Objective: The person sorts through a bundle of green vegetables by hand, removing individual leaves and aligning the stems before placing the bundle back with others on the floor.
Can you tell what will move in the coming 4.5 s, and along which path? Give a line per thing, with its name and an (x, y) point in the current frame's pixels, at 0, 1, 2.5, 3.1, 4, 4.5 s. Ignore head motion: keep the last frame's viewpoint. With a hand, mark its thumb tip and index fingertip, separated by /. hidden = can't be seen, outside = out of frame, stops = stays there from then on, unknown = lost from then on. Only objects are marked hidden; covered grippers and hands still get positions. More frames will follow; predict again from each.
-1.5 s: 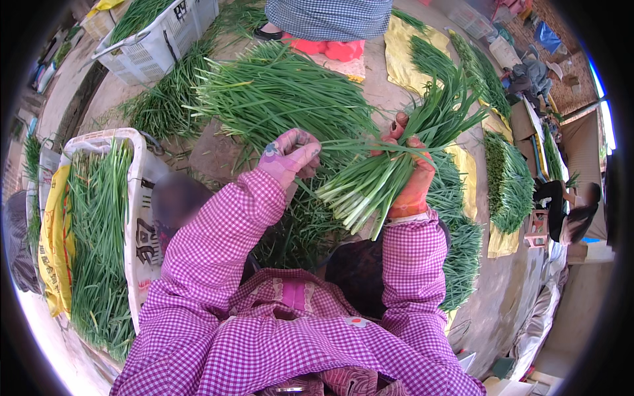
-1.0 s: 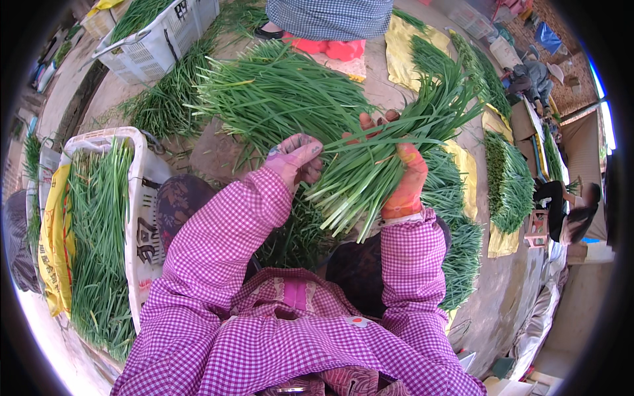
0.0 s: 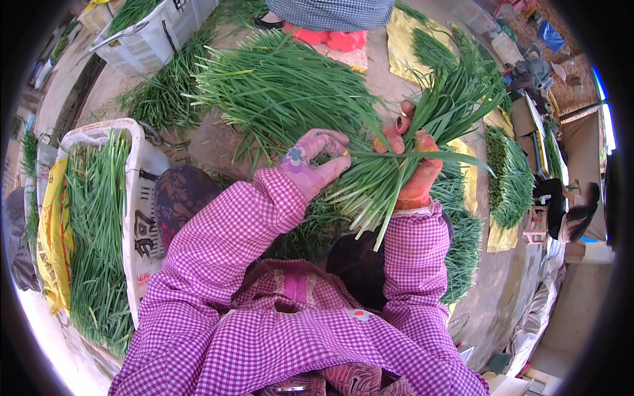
bundle of green garlic chives: (411, 147) (423, 149) (434, 149) (445, 153) (436, 154) (396, 148)
left hand: (347, 163)/(343, 157) (352, 193)/(360, 185) (356, 181)/(354, 146) (285, 125)/(292, 128) (289, 116)/(290, 130) (336, 161)/(342, 154)
right hand: (426, 137)/(408, 107) (438, 130)/(425, 110) (458, 136)/(447, 115) (476, 143)/(466, 129) (458, 137)/(445, 117) (410, 130)/(383, 110)

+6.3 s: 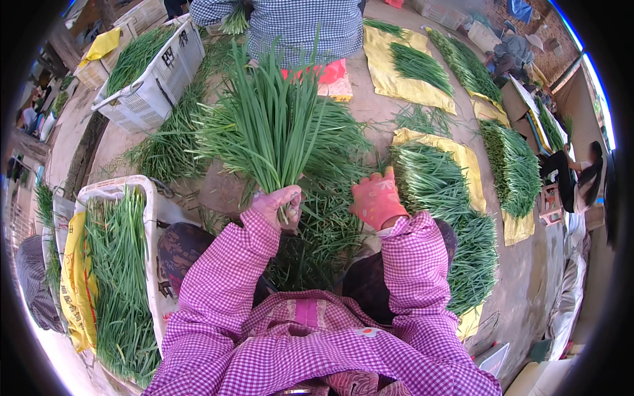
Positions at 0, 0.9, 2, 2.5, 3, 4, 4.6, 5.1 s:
bundle of green garlic chives: (274, 134) (365, 150) (309, 154) (291, 138) (267, 139) (299, 149) (297, 152) (292, 148)
left hand: (294, 191)/(299, 194) (333, 215)/(330, 175) (315, 217)/(326, 202) (310, 205)/(311, 191) (281, 195)/(299, 170) (288, 218)/(322, 195) (279, 234)/(313, 213) (273, 234)/(306, 208)
right hand: (346, 206)/(342, 185) (352, 160)/(344, 149) (336, 166)/(320, 170) (309, 194)/(311, 190) (356, 165)/(359, 157) (353, 162)/(367, 140) (412, 119)/(408, 117) (360, 141)/(358, 112)

